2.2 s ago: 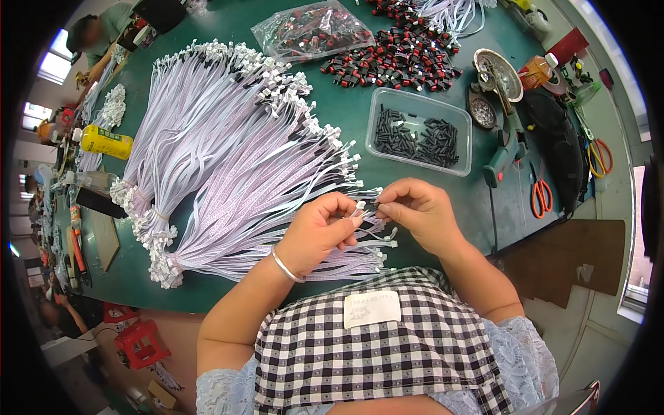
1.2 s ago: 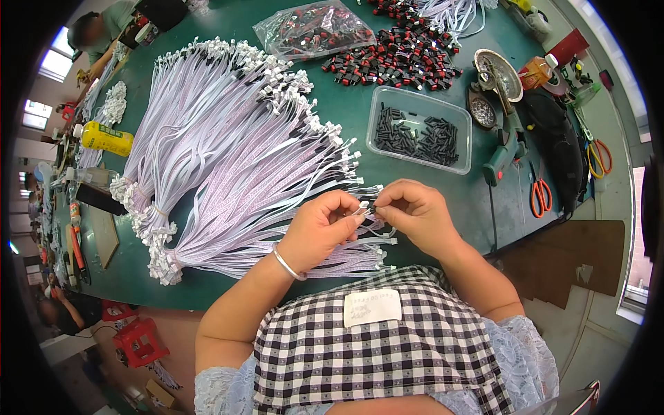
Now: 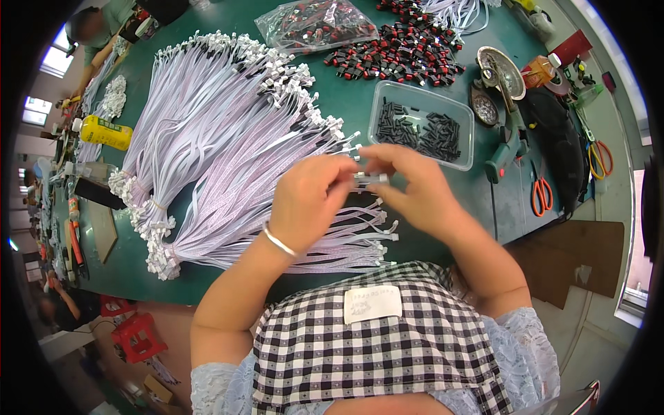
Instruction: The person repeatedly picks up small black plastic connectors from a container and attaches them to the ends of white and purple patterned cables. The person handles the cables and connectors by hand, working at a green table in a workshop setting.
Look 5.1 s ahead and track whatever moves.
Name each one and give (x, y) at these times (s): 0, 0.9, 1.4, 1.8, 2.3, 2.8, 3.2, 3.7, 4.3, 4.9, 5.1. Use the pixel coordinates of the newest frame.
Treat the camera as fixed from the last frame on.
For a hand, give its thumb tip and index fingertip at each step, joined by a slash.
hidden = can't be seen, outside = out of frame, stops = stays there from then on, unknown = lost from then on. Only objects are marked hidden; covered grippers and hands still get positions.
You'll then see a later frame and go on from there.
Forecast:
white and purple patterned cable: hidden hidden (359, 213) (360, 215) (364, 203) (358, 194) (357, 192) (356, 191) (358, 193) (356, 199) (357, 199)
small black connector: hidden hidden hidden hidden (382, 201) (375, 193) (371, 195) (368, 196) (366, 196) hidden hidden
left hand: (347, 182)/(353, 170) (361, 213)/(370, 205) (357, 222)/(358, 203) (353, 220)/(357, 207) (354, 210)/(354, 203) (354, 205)/(352, 201) (353, 202)/(353, 198) (353, 202)/(353, 198) (354, 203)/(354, 197) (344, 211)/(351, 191) (343, 216)/(349, 188)
right hand: (376, 187)/(367, 152) (438, 127)/(442, 123) (374, 204)/(366, 209) (369, 207)/(359, 209) (388, 199)/(382, 195) (381, 195)/(376, 187) (377, 201)/(376, 191) (374, 203)/(374, 194) (372, 201)/(373, 194) (369, 204)/(369, 197) (364, 205)/(364, 198)

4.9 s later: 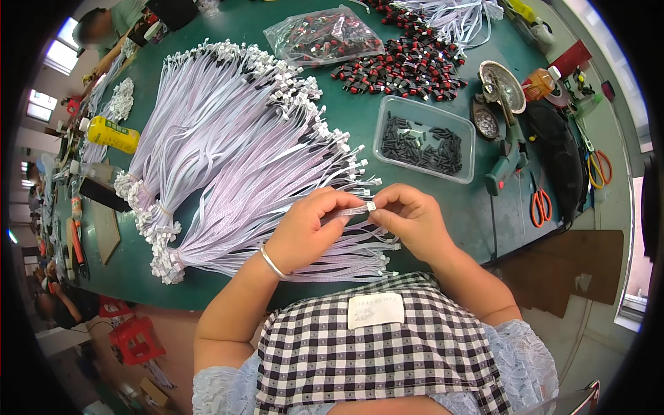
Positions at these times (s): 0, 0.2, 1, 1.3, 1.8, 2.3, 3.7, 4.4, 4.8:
white and purple patterned cable: hidden hidden hidden hidden hidden (380, 215) (366, 211) (358, 205) (364, 209)
left hand: (349, 222)/(356, 202) (348, 226)/(354, 199) (355, 207)/(357, 197) (356, 235)/(368, 227) (364, 224)/(373, 214) (369, 224)/(372, 215) (368, 220)/(365, 220) (362, 218)/(358, 205) (365, 221)/(361, 210)
right hand: (373, 215)/(373, 208) (368, 216)/(368, 209) (433, 155)/(427, 140) (433, 146)/(425, 142) (436, 144)/(425, 133) (418, 145)/(416, 134) (430, 146)/(423, 142) (383, 207)/(378, 197) (374, 214)/(371, 209)

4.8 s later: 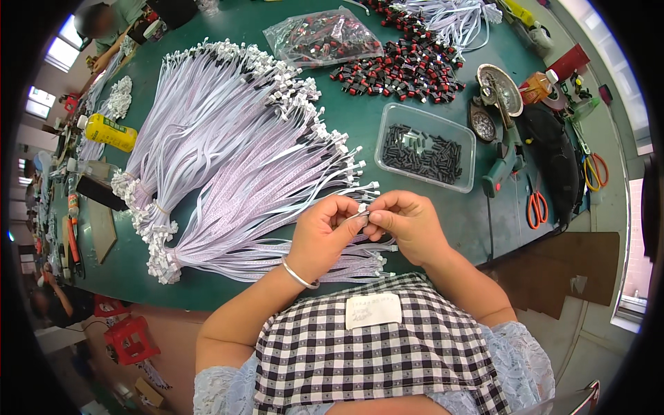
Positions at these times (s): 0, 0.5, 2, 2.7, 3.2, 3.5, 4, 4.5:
white and purple patterned cable: (361, 210) (355, 200) (347, 201) (362, 217) (362, 188) hidden hidden hidden
small black connector: (367, 215) (376, 201) (371, 208) hidden hidden hidden hidden hidden
left hand: (362, 222)/(359, 211) (354, 214)/(356, 206) (357, 214)/(354, 213) (350, 234)/(351, 206) (346, 193)/(349, 190) (351, 194)/(355, 191) (358, 227)/(365, 219) (359, 222)/(357, 215)
right hand: (372, 215)/(368, 210) (386, 204)/(379, 197) (377, 212)/(378, 205) (370, 221)/(368, 214) (418, 167)/(412, 151) (417, 158)/(415, 145) (419, 146)/(418, 141) (416, 233)/(413, 228)

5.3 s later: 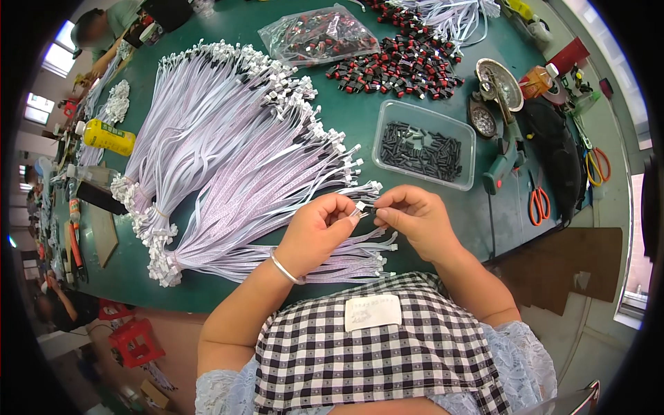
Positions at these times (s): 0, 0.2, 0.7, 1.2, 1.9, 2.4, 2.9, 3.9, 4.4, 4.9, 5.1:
left hand: (355, 221)/(356, 216) (355, 221)/(356, 216) (354, 222)/(356, 216) (354, 224)/(354, 216) (347, 242)/(347, 215) (349, 225)/(351, 221) (362, 233)/(363, 230) (358, 230)/(358, 219) (365, 236)/(355, 223) (365, 235)/(357, 228) (362, 230)/(361, 219)
right hand: (380, 212)/(375, 203) (379, 213)/(374, 204) (376, 218)/(373, 210) (374, 217)/(372, 212) (363, 230)/(358, 158) (431, 162)/(426, 146) (429, 157)/(425, 150) (435, 157)/(427, 153) (377, 221)/(374, 217) (374, 227)/(369, 224) (385, 219)/(383, 215)

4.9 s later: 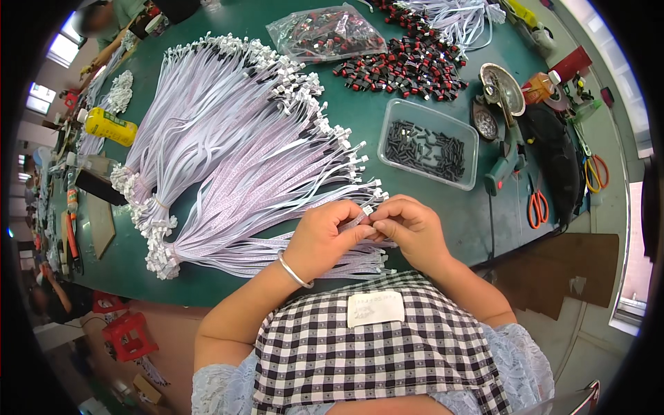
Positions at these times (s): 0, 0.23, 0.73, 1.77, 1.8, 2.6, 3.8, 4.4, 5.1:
small black connector: hidden (385, 210) (375, 194) (371, 211) (371, 211) hidden hidden hidden hidden
left hand: (368, 231)/(360, 224) (365, 226)/(364, 215) (363, 223)/(360, 221) (361, 220)/(356, 214) (360, 220)/(356, 213) (345, 235)/(350, 216) (353, 232)/(359, 226) (358, 234)/(356, 222) (360, 226)/(358, 210)
right hand: (377, 223)/(372, 220) (388, 216)/(387, 211) (379, 198)/(376, 190) (377, 215)/(377, 209) (377, 214)/(378, 209) (371, 225)/(367, 210) (424, 136)/(419, 129) (415, 200)/(407, 197) (375, 220)/(367, 212)

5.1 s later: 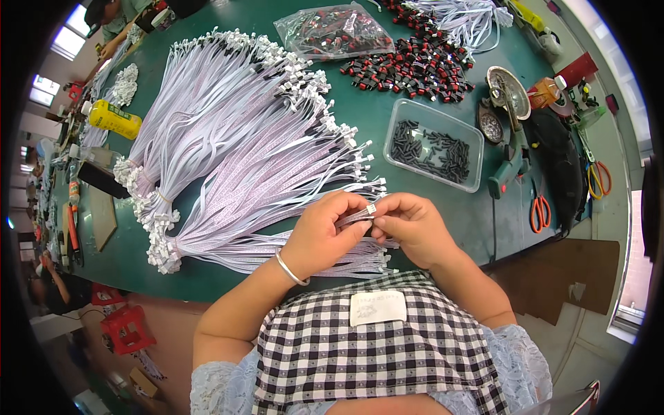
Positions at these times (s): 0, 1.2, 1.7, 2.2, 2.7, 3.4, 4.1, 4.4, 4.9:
white and purple patterned cable: hidden hidden hidden hidden (361, 248) (364, 218) stops
left hand: (364, 225)/(362, 209) (341, 235)/(352, 230) (339, 234)/(349, 233) (336, 233)/(350, 236) (360, 258)/(364, 249) (362, 227)/(364, 225) stops
right hand: (379, 220)/(371, 211) (494, 203)/(493, 197) (450, 210)/(447, 205) (353, 222)/(346, 224) (416, 215)/(415, 209) (395, 222)/(394, 216) (382, 224)/(379, 218) stops

